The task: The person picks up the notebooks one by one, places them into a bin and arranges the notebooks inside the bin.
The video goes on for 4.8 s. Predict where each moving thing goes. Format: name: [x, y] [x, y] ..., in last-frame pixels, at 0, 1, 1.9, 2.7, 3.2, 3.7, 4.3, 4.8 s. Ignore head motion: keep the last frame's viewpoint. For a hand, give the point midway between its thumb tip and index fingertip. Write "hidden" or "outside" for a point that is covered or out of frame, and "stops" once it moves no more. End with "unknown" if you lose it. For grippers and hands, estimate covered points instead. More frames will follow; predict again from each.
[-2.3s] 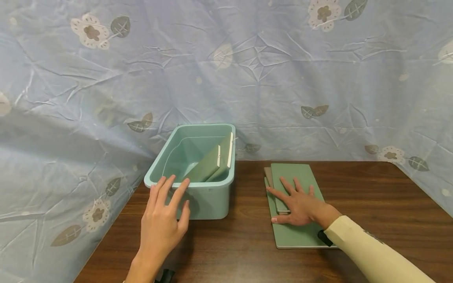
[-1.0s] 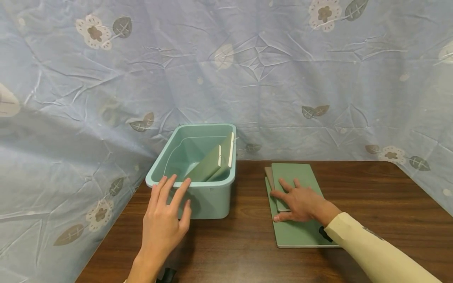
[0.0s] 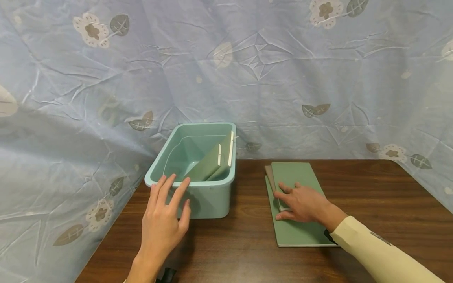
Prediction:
small green notebook: [297, 181] [298, 183] [295, 185] [292, 182] [291, 167] [292, 154] [292, 141] [295, 134]
right hand: [266, 203] [276, 201] [277, 195] [279, 192] [294, 177] [298, 158] [298, 140] [300, 132]

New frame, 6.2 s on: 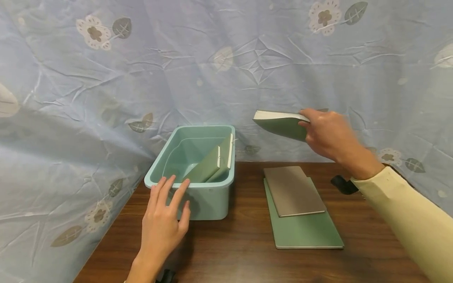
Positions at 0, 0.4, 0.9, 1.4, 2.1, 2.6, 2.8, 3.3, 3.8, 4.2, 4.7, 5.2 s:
small green notebook: [285, 125] [274, 123] [264, 122] [246, 123] [225, 128] [212, 136] [211, 136] [211, 143] [210, 149] [201, 163] stops
right hand: [290, 121] [280, 120] [270, 119] [252, 121] [233, 128] [222, 131] [224, 133] [226, 137] [224, 142] [223, 136] [228, 138] [234, 145]

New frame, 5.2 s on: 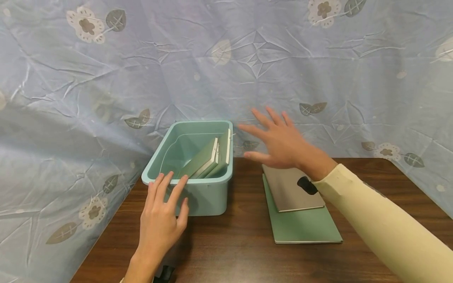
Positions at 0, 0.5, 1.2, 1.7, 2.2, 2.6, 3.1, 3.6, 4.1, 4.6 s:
brown notebook: [292, 187] [292, 187] [292, 187] [292, 187] [292, 187] [292, 187] [292, 187] [292, 187] [292, 187] [284, 178]

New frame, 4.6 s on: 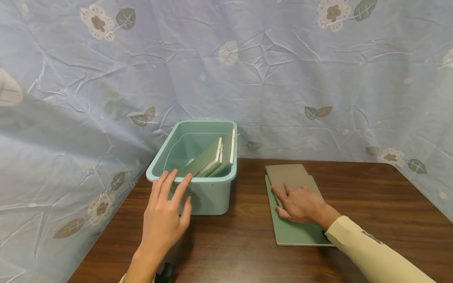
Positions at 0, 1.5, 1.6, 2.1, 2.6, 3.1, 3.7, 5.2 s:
brown notebook: [293, 180] [294, 182] [294, 182] [294, 182] [294, 181] [295, 179] [295, 176] [283, 139]
right hand: [266, 195] [266, 195] [266, 195] [268, 193] [268, 192] [272, 190] [280, 186] [288, 143]

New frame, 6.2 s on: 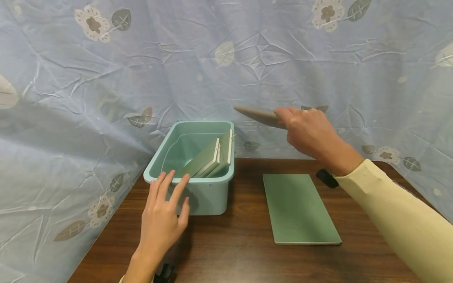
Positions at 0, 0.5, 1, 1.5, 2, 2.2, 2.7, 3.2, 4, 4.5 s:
brown notebook: [266, 118] [258, 119] [243, 124] [229, 130] [231, 134] [237, 134] [233, 136] [217, 148] [200, 156] [200, 156]
right hand: [273, 121] [268, 122] [256, 129] [239, 134] [237, 139] [237, 142] [229, 148] [225, 152] [231, 146] [236, 150]

